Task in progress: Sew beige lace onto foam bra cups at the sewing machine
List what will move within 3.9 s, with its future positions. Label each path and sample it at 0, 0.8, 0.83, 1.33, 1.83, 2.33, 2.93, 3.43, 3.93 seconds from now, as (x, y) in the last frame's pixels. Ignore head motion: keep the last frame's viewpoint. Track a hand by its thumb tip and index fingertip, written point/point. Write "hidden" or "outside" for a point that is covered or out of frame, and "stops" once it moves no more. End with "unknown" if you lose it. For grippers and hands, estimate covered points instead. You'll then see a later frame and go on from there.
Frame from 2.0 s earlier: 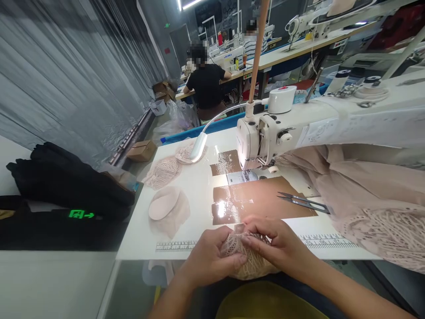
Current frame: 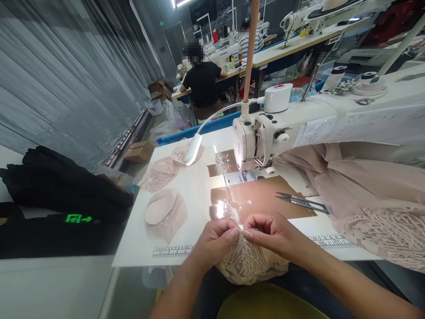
beige lace-covered foam bra cup: (250, 260) (191, 202) (184, 199) (225, 192) (224, 197) (227, 190) (226, 184) (222, 185) (250, 229)
left hand: (239, 230)/(239, 240) (177, 188)/(175, 194) (182, 185)/(181, 193) (256, 201)/(253, 203) unknown
right hand: (242, 232)/(248, 239) (266, 197)/(264, 202) (267, 194)/(266, 199) (261, 192)/(263, 203) (257, 195)/(247, 194) (261, 189)/(247, 184) (265, 191)/(247, 184) (262, 191)/(246, 186) (260, 191)/(249, 194)

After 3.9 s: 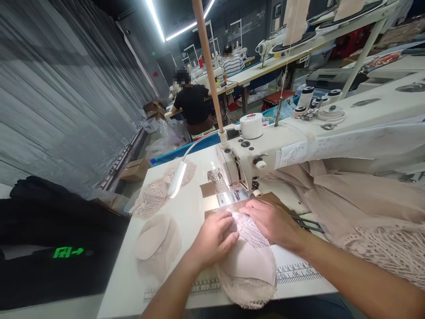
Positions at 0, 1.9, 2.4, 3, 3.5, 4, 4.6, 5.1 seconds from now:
beige lace-covered foam bra cup: (246, 259) (221, 226) stops
left hand: (239, 236)/(242, 224) (240, 227)/(239, 235) (239, 228)/(240, 235) (239, 228)/(239, 233) (245, 232)/(250, 229) (246, 233)/(251, 228) (237, 222)/(244, 212) (231, 222)/(241, 207)
right hand: (252, 213)/(242, 216) (259, 236)/(254, 245) unknown

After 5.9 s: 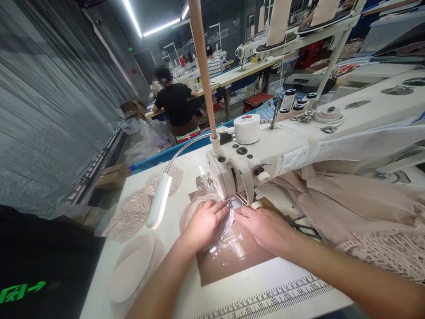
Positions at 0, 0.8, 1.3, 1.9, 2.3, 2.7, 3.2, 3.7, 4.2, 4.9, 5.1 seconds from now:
beige lace-covered foam bra cup: (206, 218) (202, 211) (201, 212) (221, 243) (222, 244) (217, 236) (218, 236) (218, 238) (219, 235) (217, 234) (216, 233)
left hand: (221, 219)/(232, 208) (221, 216)/(234, 208) (219, 213)/(226, 205) (229, 227)/(232, 222) (233, 230)/(237, 216) (229, 223)/(232, 213) (227, 224)/(229, 225) (232, 222)/(228, 227) (226, 220)/(227, 222) (195, 218)/(192, 230) (201, 212)/(206, 214)
right hand: (253, 223)/(240, 222) (250, 219)/(234, 216) (248, 216)/(233, 215) (248, 213)/(238, 216) (249, 221)/(235, 219) (250, 224)/(235, 224) (256, 222)/(250, 229) (251, 224)/(245, 231) (251, 227)/(246, 234) (245, 245)/(239, 245) (245, 247)/(240, 248)

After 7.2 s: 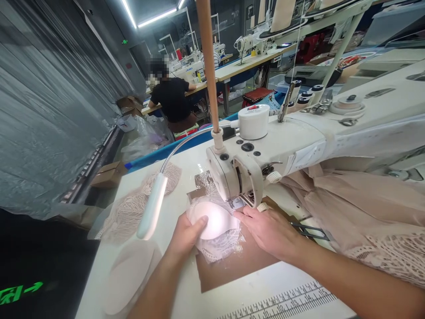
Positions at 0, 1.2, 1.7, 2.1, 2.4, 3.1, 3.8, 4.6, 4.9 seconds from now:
beige lace-covered foam bra cup: (214, 225) (210, 219) (209, 216) stops
left hand: (209, 215)/(208, 206) (206, 221)/(207, 219) (221, 235)/(224, 242) (225, 229)/(224, 234) (227, 232)/(224, 231) (227, 229)/(228, 228) (234, 227)/(237, 213) (232, 239)/(236, 234) (233, 240)/(236, 234)
right hand: (254, 222)/(236, 216) (255, 221)/(237, 215) (251, 220)/(245, 226) (249, 222)/(242, 227) (251, 228)/(237, 231) (252, 226)/(236, 225) (249, 223)/(235, 219) (249, 223)/(239, 226) (251, 228)/(236, 229)

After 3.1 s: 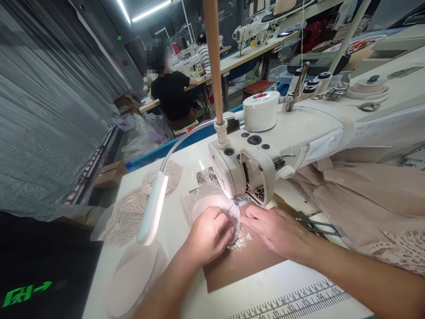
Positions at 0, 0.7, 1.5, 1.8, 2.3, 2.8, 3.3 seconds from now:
left hand: (232, 227)/(233, 226) (239, 225)/(242, 210) (238, 237)/(241, 232) (239, 238)/(241, 232) (239, 224)/(242, 215) (237, 221)/(238, 208) (241, 233)/(246, 222)
right hand: (258, 224)/(241, 222) (255, 221)/(240, 217) (255, 221)/(245, 224) (257, 226)/(241, 227) (262, 228)/(249, 230) (256, 217)/(242, 212) (255, 222)/(244, 222)

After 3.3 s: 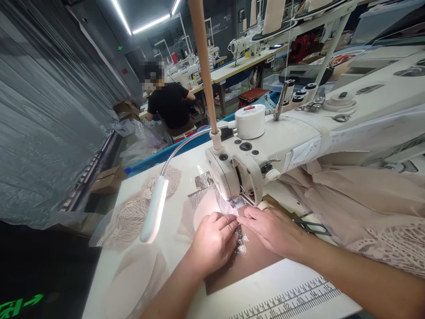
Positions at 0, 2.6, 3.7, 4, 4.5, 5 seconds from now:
beige lace-covered foam bra cup: (209, 215) (185, 205) stops
beige lace-covered foam bra cup: (136, 282) outside (255, 269) (255, 267) (245, 257) (231, 243)
left hand: (238, 235)/(243, 224) (131, 284)/(131, 285) (217, 218)/(220, 223) (239, 239)/(242, 229) (238, 237)/(234, 211) (225, 229)/(235, 213)
right hand: (252, 225)/(241, 224) (248, 218)/(235, 219) (248, 226)/(255, 237) (247, 225)/(249, 232) (246, 223)/(240, 220) (247, 216)/(241, 220)

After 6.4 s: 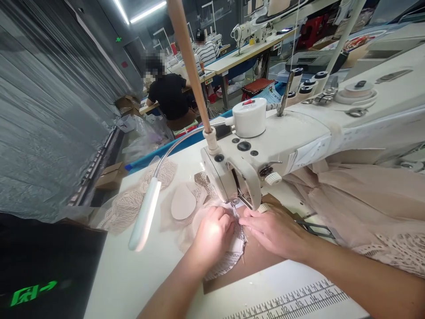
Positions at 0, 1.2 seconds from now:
left hand: (234, 221)/(235, 226) (235, 233)/(240, 217)
right hand: (249, 222)/(248, 233) (249, 220)/(242, 225)

